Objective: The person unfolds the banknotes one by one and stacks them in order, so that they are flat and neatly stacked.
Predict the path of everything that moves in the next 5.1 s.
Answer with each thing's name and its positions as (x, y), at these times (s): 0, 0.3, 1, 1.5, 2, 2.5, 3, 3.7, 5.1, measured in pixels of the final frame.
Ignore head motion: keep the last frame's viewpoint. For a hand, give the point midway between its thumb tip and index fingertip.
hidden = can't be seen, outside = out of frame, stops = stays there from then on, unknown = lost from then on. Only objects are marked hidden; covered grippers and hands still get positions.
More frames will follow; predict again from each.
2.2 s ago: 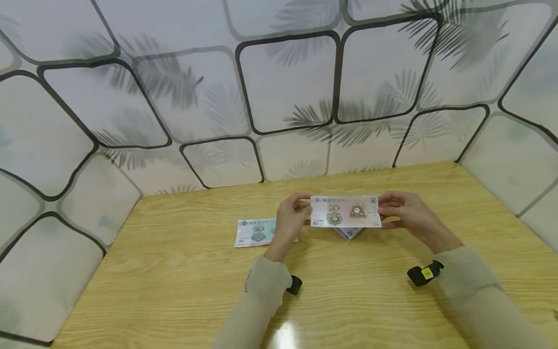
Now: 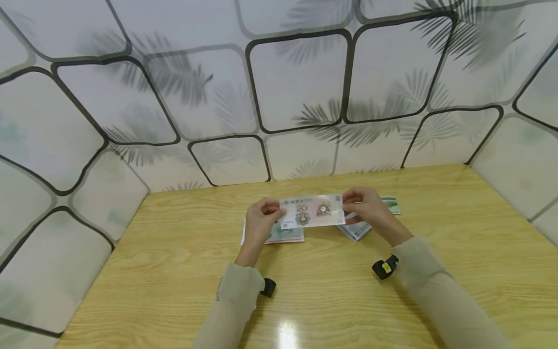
pinkish-brown 20 banknote: (312, 211) (309, 210) (301, 211) (292, 213) (283, 215) (277, 219) (275, 224) (275, 227) (274, 231)
left hand: (284, 208) (285, 207) (279, 207) (264, 208) (258, 210) (248, 213) (247, 218) (248, 224) (270, 213)
right hand: (339, 204) (333, 203) (323, 204) (318, 205) (309, 207) (305, 214) (301, 215) (301, 219) (332, 200)

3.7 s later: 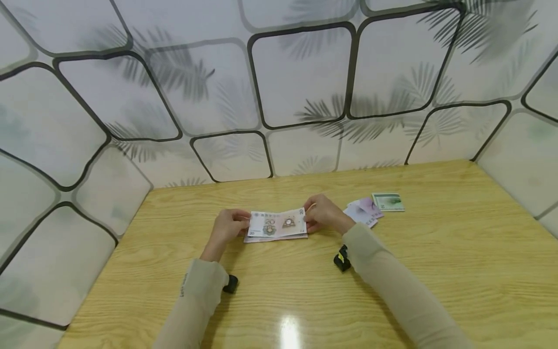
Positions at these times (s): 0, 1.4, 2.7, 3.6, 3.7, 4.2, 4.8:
blue 10 banknote: (359, 216) (359, 216) (359, 216) (359, 222) (359, 221) (362, 226) (350, 201)
left hand: (250, 221) (272, 209) (326, 213) (351, 221) (352, 222) (350, 211) (326, 192)
right hand: (303, 216) (335, 197) (369, 202) (370, 207) (369, 207) (365, 206) (363, 207)

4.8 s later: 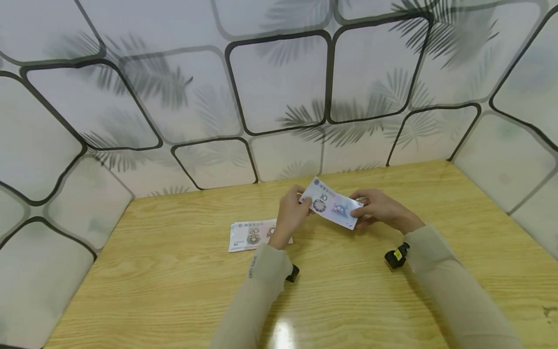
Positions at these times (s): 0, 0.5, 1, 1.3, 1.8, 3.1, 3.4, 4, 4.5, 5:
blue 10 banknote: (331, 205) (328, 205) (321, 203) (314, 204) (306, 205) (278, 210) (271, 214) (264, 218) (262, 223) (264, 228)
left hand: (310, 196) (301, 197) (292, 200) (286, 201) (276, 203) (249, 210) (241, 213) (236, 216) (234, 221) (235, 224)
right hand: (346, 209) (347, 204) (345, 199) (340, 199) (333, 200) (306, 203) (299, 206) (291, 211) (288, 215) (287, 219)

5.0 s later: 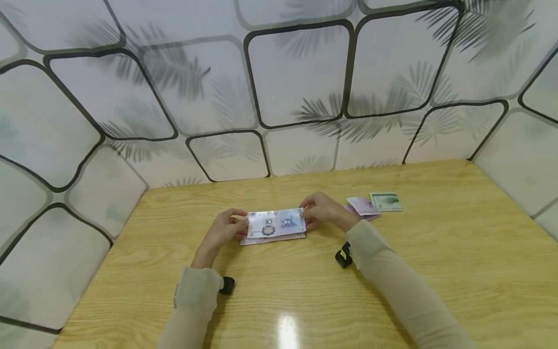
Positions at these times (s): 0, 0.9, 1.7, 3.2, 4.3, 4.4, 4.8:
blue 10 banknote: (276, 223) (277, 224) (287, 226) stops
left hand: (247, 218) (249, 216) (262, 206) (319, 201) (346, 202) stops
right hand: (300, 214) (306, 210) (327, 193) (379, 195) (380, 201) stops

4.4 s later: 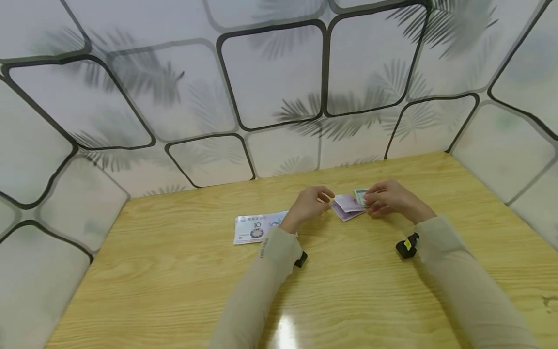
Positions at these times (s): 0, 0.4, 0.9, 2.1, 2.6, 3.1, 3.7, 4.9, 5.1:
purple 5 banknote: (349, 207) (347, 207) (350, 207) (344, 191) (335, 195) (326, 195) (319, 198) (296, 202) (293, 201)
left hand: (332, 202) (334, 201) (342, 204) (316, 187) (308, 190) (299, 192) (290, 195) (268, 198) (265, 198)
right hand: (363, 198) (363, 199) (362, 199) (367, 193) (359, 194) (351, 190) (342, 191) (321, 192) (318, 192)

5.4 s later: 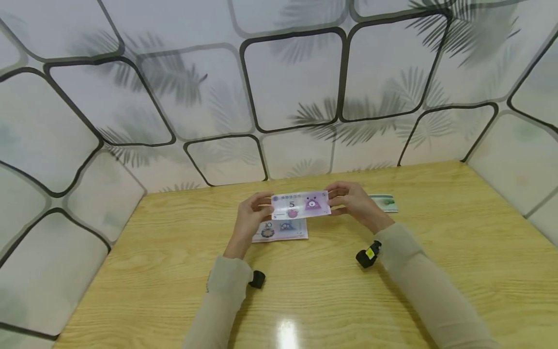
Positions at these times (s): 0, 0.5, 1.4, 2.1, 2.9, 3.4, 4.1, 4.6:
purple 5 banknote: (301, 206) (292, 208) (281, 216) (278, 223) (280, 224) (283, 224) (271, 217) (270, 220)
left hand: (274, 201) (265, 205) (255, 212) (250, 217) (253, 220) (258, 221) (250, 211) (273, 194)
right hand: (325, 196) (316, 200) (303, 208) (307, 209) (307, 211) (314, 209) (317, 201) (339, 195)

